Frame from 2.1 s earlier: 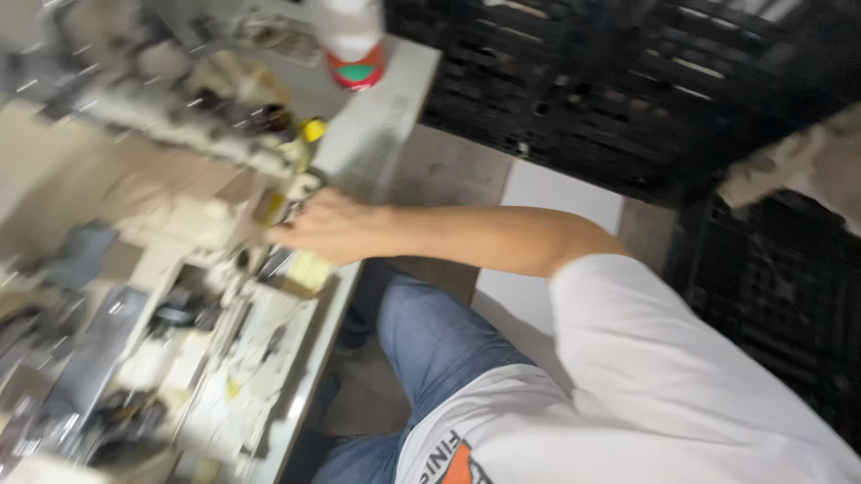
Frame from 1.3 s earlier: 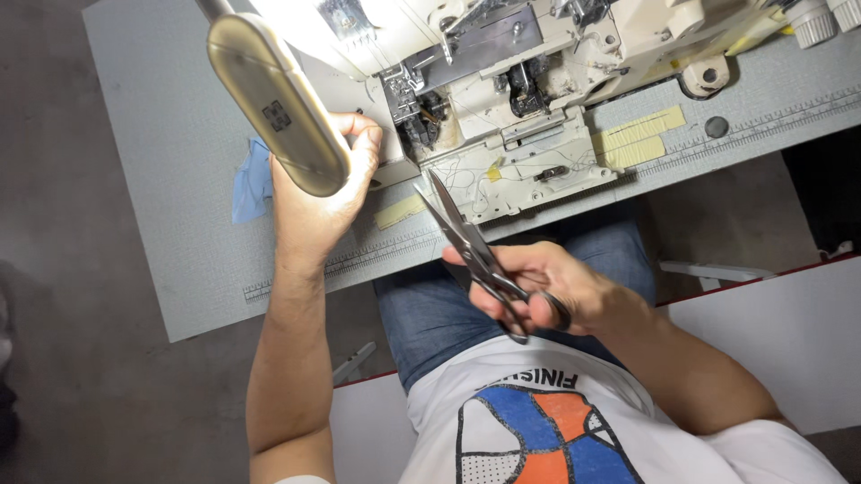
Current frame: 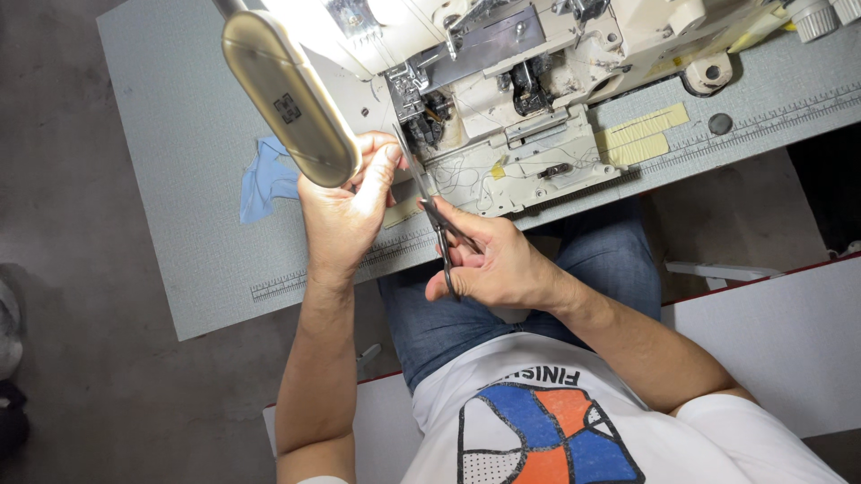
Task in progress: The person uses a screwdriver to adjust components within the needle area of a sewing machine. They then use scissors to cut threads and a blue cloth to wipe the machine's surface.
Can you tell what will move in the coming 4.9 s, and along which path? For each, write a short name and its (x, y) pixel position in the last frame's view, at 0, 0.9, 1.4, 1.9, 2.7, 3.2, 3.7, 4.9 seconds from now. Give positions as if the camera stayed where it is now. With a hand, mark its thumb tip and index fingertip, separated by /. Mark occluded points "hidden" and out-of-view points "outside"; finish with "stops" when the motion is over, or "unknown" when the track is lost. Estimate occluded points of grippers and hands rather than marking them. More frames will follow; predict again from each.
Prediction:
black-handled metal scissors: (432, 212) (540, 145) (551, 129) (508, 206) (446, 220) (734, 164) (647, 121) (635, 123)
left hand: (398, 147)/(404, 149) (438, 171)/(447, 169) (442, 170)/(455, 167) (387, 172)/(390, 169) (414, 165)/(415, 158) (419, 158)/(421, 156) (380, 176)/(377, 199) (369, 141)/(374, 128)
right hand: (426, 298)/(425, 202) (468, 189)/(495, 165) (481, 159)/(507, 143) (473, 255)/(490, 198) (426, 291)/(437, 213) (740, 230)/(782, 202) (683, 153)/(688, 135) (429, 185)/(427, 161)

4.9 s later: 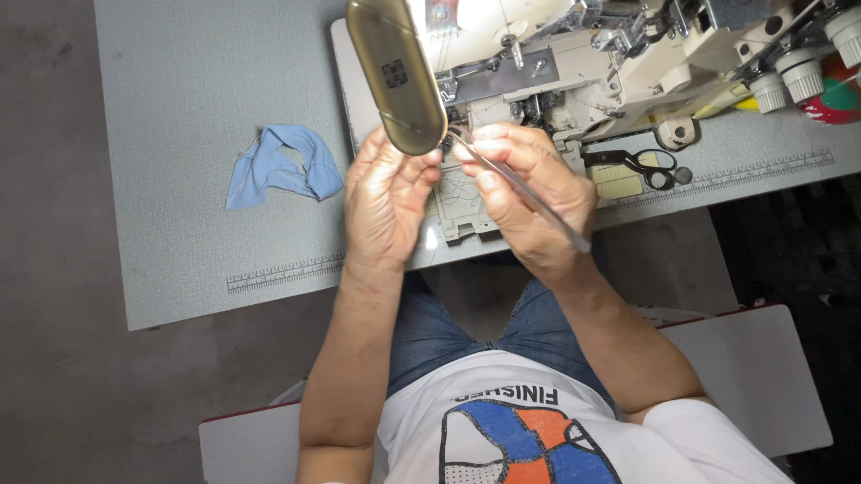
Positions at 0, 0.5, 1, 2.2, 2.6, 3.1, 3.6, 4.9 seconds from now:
long metal tweezers: (522, 188) (480, 193) (430, 201) (461, 193) (482, 192) (483, 176) (472, 177) (457, 174)
left hand: (397, 137)/(403, 126) (397, 122)/(404, 110) (368, 145)/(374, 133) (353, 162)/(353, 135) (413, 110)/(376, 53) (401, 107)/(411, 83) (404, 104)/(424, 89) (406, 108)/(420, 92)
right hand: (476, 175)/(477, 153) (430, 167)/(442, 148) (388, 183)/(393, 162) (418, 173)/(422, 159) (452, 158)/(452, 149) (458, 142)/(460, 154) (451, 131)/(449, 129) (443, 133)/(446, 125)

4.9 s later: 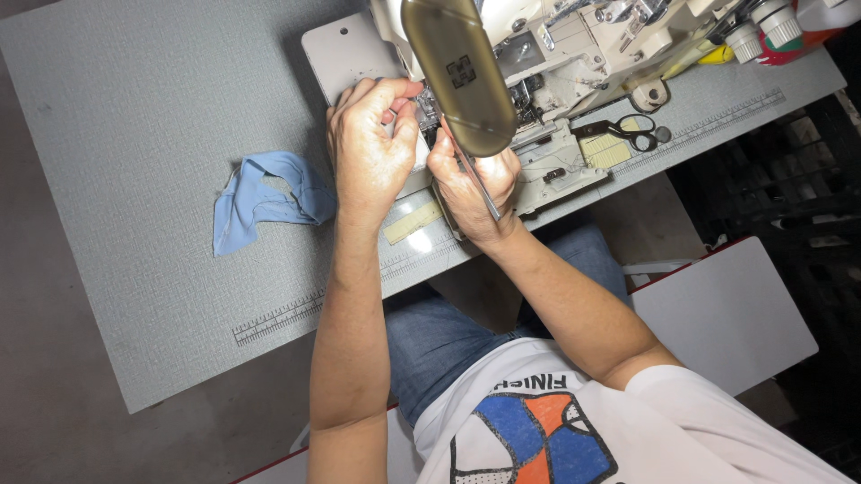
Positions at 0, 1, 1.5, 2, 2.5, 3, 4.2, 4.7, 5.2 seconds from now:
long metal tweezers: (470, 169) (477, 181) (478, 179) (479, 169) (488, 153) (499, 142) hidden hidden hidden
left hand: (407, 110)/(420, 90) (408, 116)/(400, 123) (425, 119)/(407, 128) (433, 120)/(415, 124) (464, 128)/(426, 102) (441, 120)/(418, 96) (375, 72)/(369, 33) (371, 64)/(367, 50) (415, 148)/(414, 165)
right hand: (446, 129)/(451, 120) (443, 142)/(458, 122) (437, 134)/(458, 128) (451, 130)/(454, 128) (458, 122)/(462, 113) (463, 119)/(469, 107) unknown

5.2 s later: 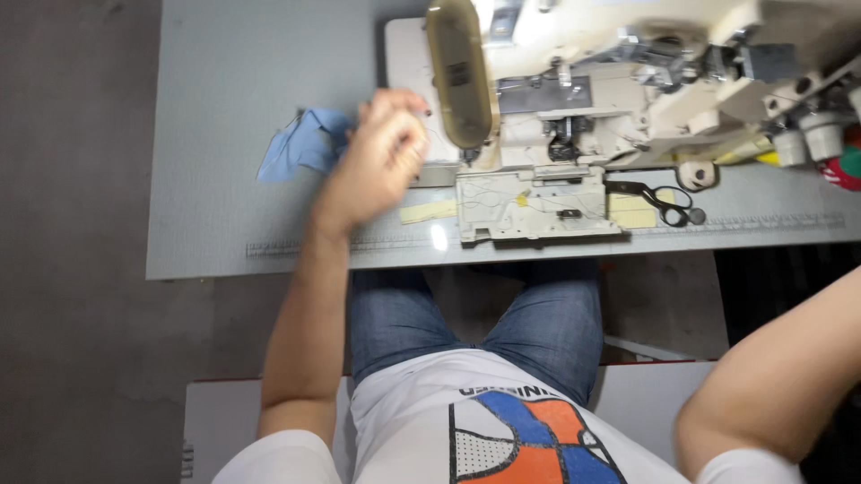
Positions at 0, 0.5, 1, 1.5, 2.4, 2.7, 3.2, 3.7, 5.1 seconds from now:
black-handled metal scissors: (648, 194) (648, 194) (648, 194) (656, 204) (577, 301) (441, 253) (405, 231) (407, 232) (391, 209)
light blue cloth: (301, 142) (301, 142) (301, 142) (363, 161) (363, 142) (355, 154) (363, 176) (362, 178) (341, 152)
left hand: (422, 134)/(417, 149) (433, 219)/(438, 203) (266, 166)/(247, 160) (298, 152)/(292, 139) (361, 138)/(365, 132) (349, 144)/(350, 139) (364, 167)/(359, 146) (366, 177)/(356, 144) (400, 158)/(400, 152)
right hand: (783, 231)/(766, 245) (465, 198)/(455, 182) (514, 260)/(498, 251) (666, 221)/(672, 186) (608, 339)/(557, 291) (434, 325)/(430, 233) (389, 295)/(397, 205) (392, 307)/(396, 212) (364, 274)/(395, 193)

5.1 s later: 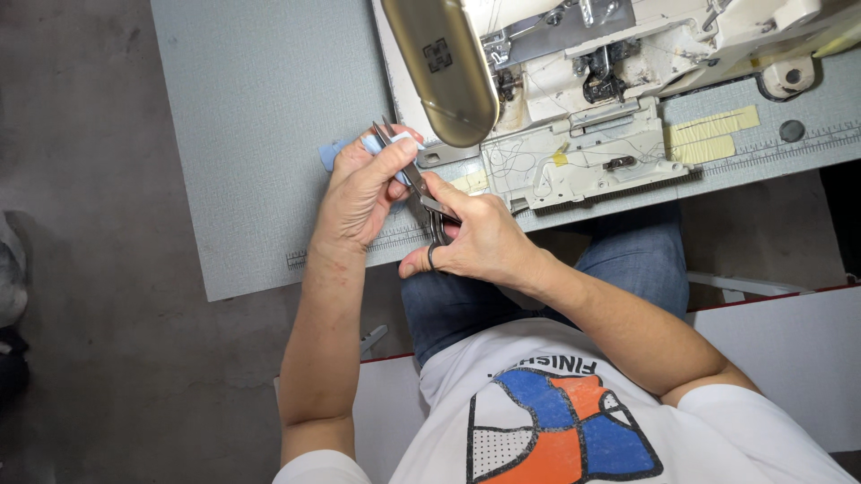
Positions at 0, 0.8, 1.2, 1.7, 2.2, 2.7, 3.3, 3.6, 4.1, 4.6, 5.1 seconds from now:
black-handled metal scissors: (421, 192) (496, 252) (549, 252) (554, 256) (556, 258) (555, 255) (565, 254) (578, 262) (564, 142) (604, 162) (639, 159)
light blue cloth: (352, 149) (367, 177) stops
small blue fabric snippet: (410, 141) hidden hidden (484, 52) (490, 54) (492, 51) (493, 51) (501, 54) stops
left hand: (416, 140)/(417, 132) (423, 75)/(428, 81) (474, 44)/(448, 61) (482, 41)/(440, 77) (484, 54)/(460, 62) (480, 45)/(450, 74) (473, 46)/(448, 77) (453, 57)/(444, 57) (429, 127)/(433, 119) (445, 77)/(462, 85) (539, 179)/(547, 178)
right hand: (403, 269)/(421, 177) (487, 332)/(463, 236) (530, 324)/(522, 234) (534, 328)/(527, 244) (538, 329)/(529, 250) (538, 323)/(532, 251) (547, 322)/(536, 255) (551, 302)/(557, 252) (494, 146)/(536, 140) (532, 179)/(561, 170) (558, 188)/(586, 173)

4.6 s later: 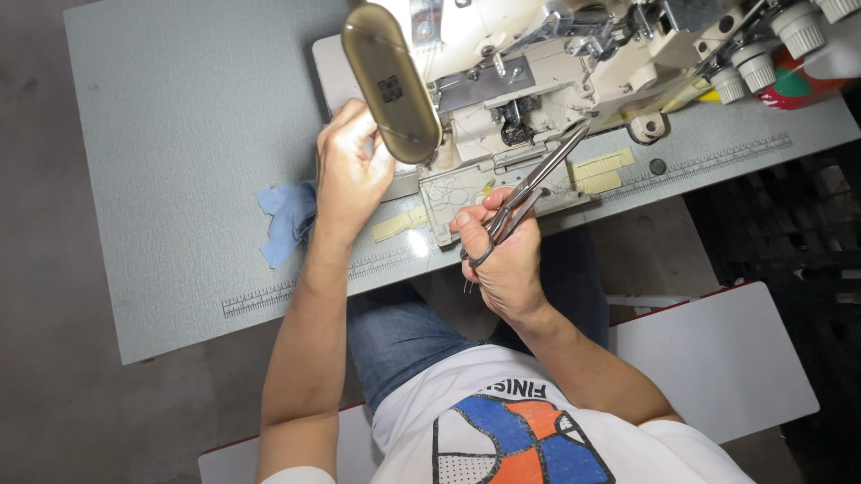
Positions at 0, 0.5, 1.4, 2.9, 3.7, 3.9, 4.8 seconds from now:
black-handled metal scissors: (522, 192) (553, 188) (517, 286) (455, 223) (681, 179) (630, 158) (630, 152)
left hand: (384, 123)/(399, 129) (472, 205)/(479, 205) (421, 165)/(430, 164) (437, 160)/(434, 155) (430, 154)/(435, 152) (417, 146)/(423, 151) (403, 157)/(404, 158)
right hand: (465, 209)/(489, 201) (487, 216)/(509, 203) (518, 343)/(476, 281) (415, 288)/(432, 205) (700, 226)/(672, 187) (660, 201)/(646, 180) (714, 160)/(684, 183)

